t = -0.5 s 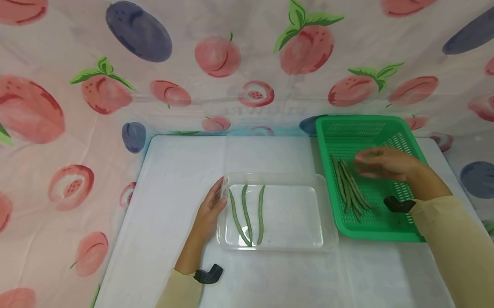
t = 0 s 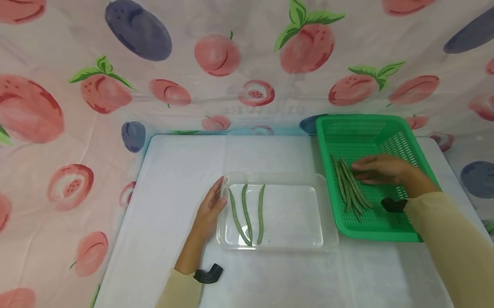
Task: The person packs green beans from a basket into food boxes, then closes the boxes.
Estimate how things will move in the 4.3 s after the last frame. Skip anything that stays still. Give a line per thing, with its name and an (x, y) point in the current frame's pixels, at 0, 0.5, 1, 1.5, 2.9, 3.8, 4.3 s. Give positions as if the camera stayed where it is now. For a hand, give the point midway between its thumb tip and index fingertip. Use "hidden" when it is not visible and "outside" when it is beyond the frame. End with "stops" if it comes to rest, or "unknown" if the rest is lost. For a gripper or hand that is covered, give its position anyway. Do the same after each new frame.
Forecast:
green bean: (355, 186) (355, 186) (355, 185) (355, 182) (352, 174) (327, 183) (314, 189)
right hand: (354, 166) (348, 172) (348, 174) (352, 170) (348, 159) (323, 168) (309, 171)

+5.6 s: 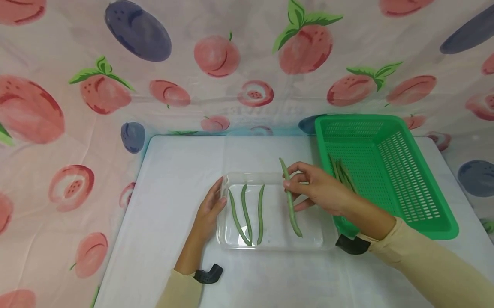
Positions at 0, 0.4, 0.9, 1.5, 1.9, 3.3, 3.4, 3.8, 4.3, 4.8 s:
green bean: (290, 198) (287, 198) (286, 200) (280, 219) stops
right hand: (285, 181) (282, 181) (281, 182) (289, 178) (317, 156) (359, 161) (357, 164) (354, 170) (350, 173) (348, 177)

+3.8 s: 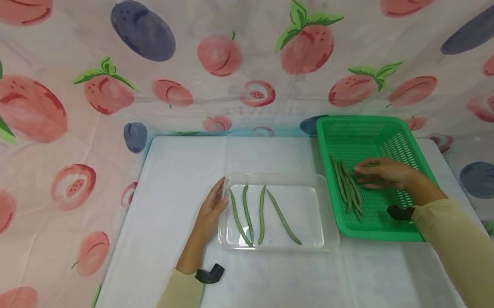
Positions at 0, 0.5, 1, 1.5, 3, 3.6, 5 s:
green bean: (354, 186) (354, 186) (354, 186) (354, 185) (364, 172) (353, 176) (314, 184)
right hand: (355, 169) (352, 173) (349, 177) (348, 180) (358, 163) (349, 166) (309, 176)

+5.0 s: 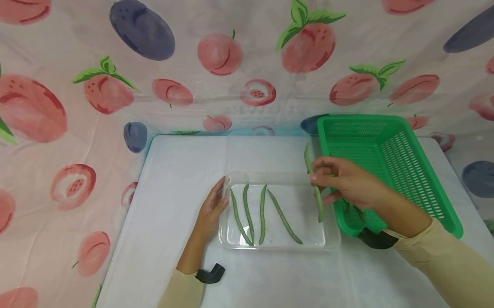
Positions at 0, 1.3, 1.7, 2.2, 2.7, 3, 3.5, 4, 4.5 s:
green bean: (316, 183) (302, 186) (302, 186) (304, 189) (278, 211) stops
right hand: (310, 175) (298, 179) (299, 179) (300, 182) (303, 187) (306, 186) (324, 174) (352, 156) (364, 149)

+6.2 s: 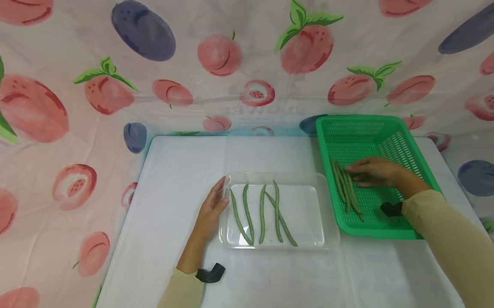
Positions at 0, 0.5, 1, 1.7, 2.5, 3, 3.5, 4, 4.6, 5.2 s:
green bean: (352, 190) (352, 190) (351, 191) (356, 185) (360, 175) (346, 179) (320, 186) (297, 200) (279, 204) (277, 205)
right hand: (347, 169) (345, 174) (345, 175) (349, 169) (353, 157) (337, 164) (313, 171) (288, 181) (269, 186) (268, 185)

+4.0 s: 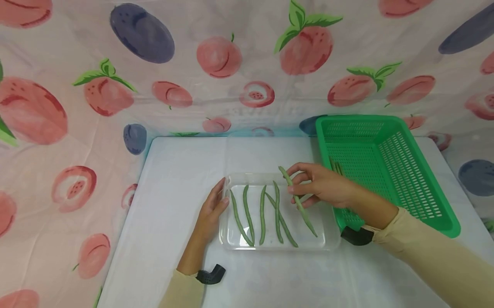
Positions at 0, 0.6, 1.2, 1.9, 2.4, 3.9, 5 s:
green bean: (297, 201) (279, 205) (277, 206) (262, 211) stops
right hand: (287, 182) (269, 188) (268, 187) (271, 186) (293, 167) (356, 160) (341, 174)

